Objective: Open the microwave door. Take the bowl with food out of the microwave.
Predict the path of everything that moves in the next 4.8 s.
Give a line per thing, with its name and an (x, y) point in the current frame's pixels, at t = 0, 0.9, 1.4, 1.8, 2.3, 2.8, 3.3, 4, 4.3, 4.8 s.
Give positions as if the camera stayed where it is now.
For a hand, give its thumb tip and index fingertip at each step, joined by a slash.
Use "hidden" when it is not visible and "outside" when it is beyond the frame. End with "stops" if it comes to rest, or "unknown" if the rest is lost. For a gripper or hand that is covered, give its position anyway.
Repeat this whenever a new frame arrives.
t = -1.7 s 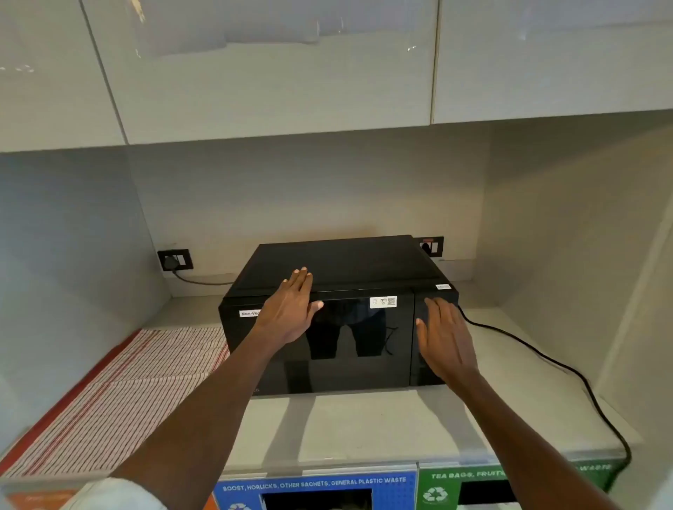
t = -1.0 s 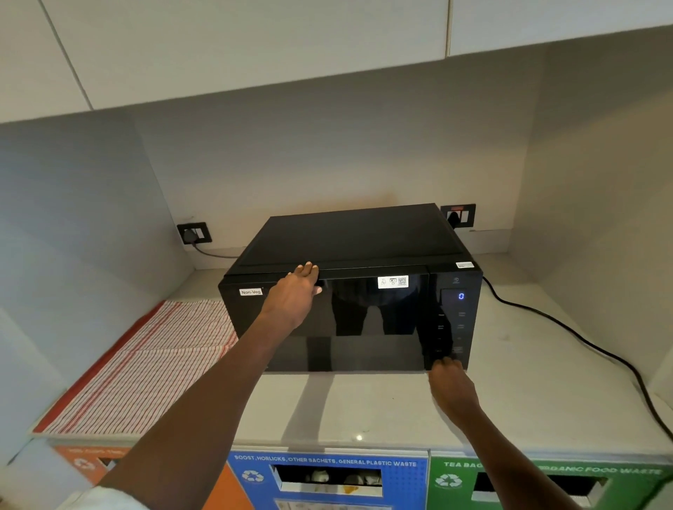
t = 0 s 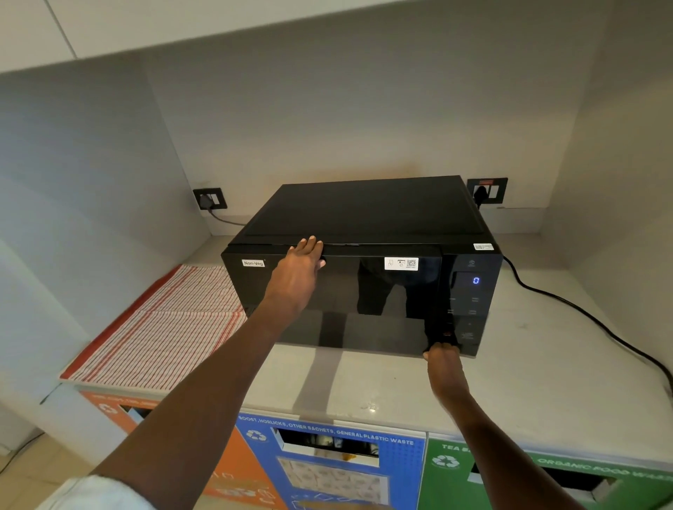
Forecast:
black microwave door: (336, 302) (326, 324) (311, 347) (281, 376) (229, 404) (174, 416) (173, 405) (178, 382) stops
left hand: (315, 263)/(316, 235) (311, 280)/(305, 252) (297, 298)/(283, 269) (270, 324)/(256, 303) (189, 363)/(177, 385) (122, 382)/(72, 424) (103, 379)/(79, 408) (207, 368)/(182, 407) (247, 345)/(238, 374) (283, 300)/(290, 314)
right hand: (432, 356)/(430, 357) (427, 354)/(429, 341) (408, 348)/(408, 322) (322, 394)/(313, 374) (166, 435)/(188, 426) (82, 437)/(115, 458) (90, 439)/(96, 451) (271, 412)/(279, 431) (320, 374)/(328, 390) (359, 312)/(365, 328)

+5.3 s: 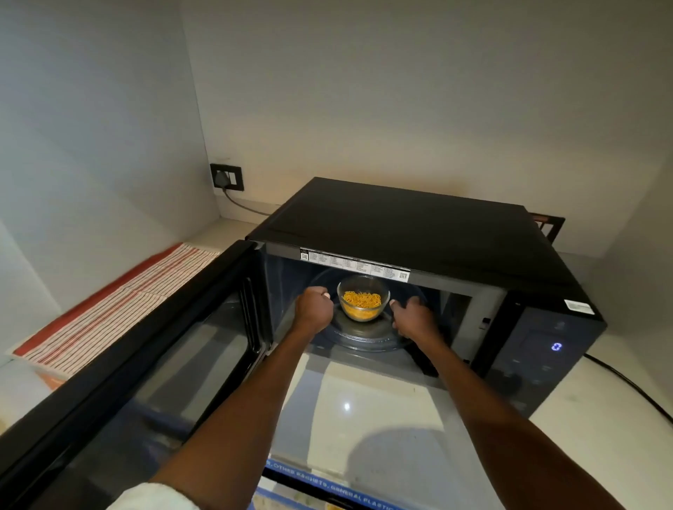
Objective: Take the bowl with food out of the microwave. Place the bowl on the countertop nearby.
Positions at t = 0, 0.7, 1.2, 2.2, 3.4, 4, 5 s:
glass bowl of yellow food: (363, 301) (363, 303) (346, 324) (281, 350) (126, 233) (111, 246) (157, 303)
left hand: (324, 299)/(335, 305) (336, 298)/(346, 304) (321, 314)/(318, 329) (243, 315)/(231, 323) (69, 208)/(70, 215) (84, 233)/(81, 236) (135, 296)/(123, 301)
right hand: (391, 299)/(400, 310) (383, 300)/(383, 307) (370, 323)/(375, 334) (327, 346)/(328, 379) (175, 216)/(171, 232) (149, 241)/(133, 240) (174, 306)/(181, 300)

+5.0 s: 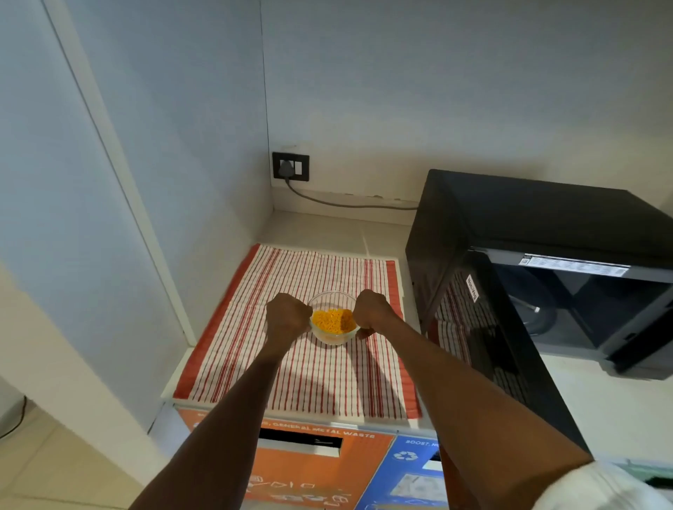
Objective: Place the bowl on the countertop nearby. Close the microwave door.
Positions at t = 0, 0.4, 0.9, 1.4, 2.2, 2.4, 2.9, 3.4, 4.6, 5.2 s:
black microwave door: (505, 363) (505, 363) (505, 363) (505, 363) (505, 363) (505, 363) (503, 385) (562, 398) (602, 361) (568, 328)
glass bowl of yellow food: (334, 320) (328, 329) stops
left hand: (303, 315)/(303, 324) (299, 325)/(298, 336) (303, 320)/(302, 334) (302, 297)/(291, 317) (405, 289)/(396, 274) (462, 306)/(449, 280) (498, 320)/(483, 291) (536, 318)/(506, 287) (557, 285)/(554, 257) (527, 287)/(538, 245)
right hand: (353, 321)/(358, 313) (351, 332)/(356, 324) (347, 332)/(352, 327) (369, 308)/(369, 312) (475, 248)/(471, 253) (499, 267)/(497, 270) (508, 296)/(502, 295) (556, 313)/(534, 303) outside/(657, 292) outside

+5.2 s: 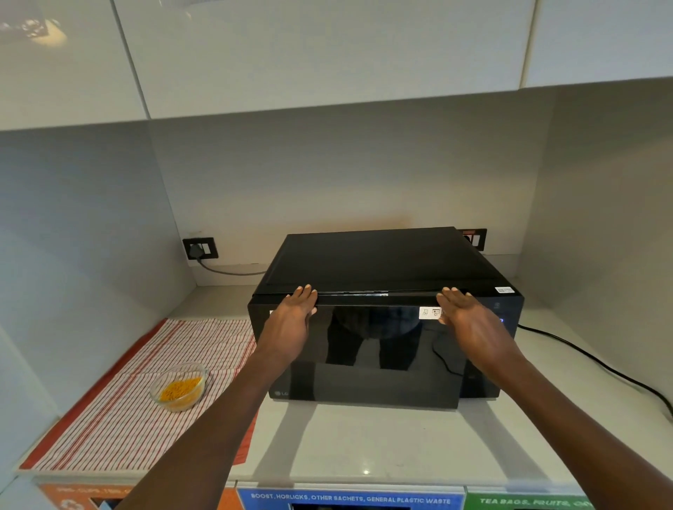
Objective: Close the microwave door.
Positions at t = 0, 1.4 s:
right hand: (448, 321)/(441, 288) (456, 315)/(446, 276)

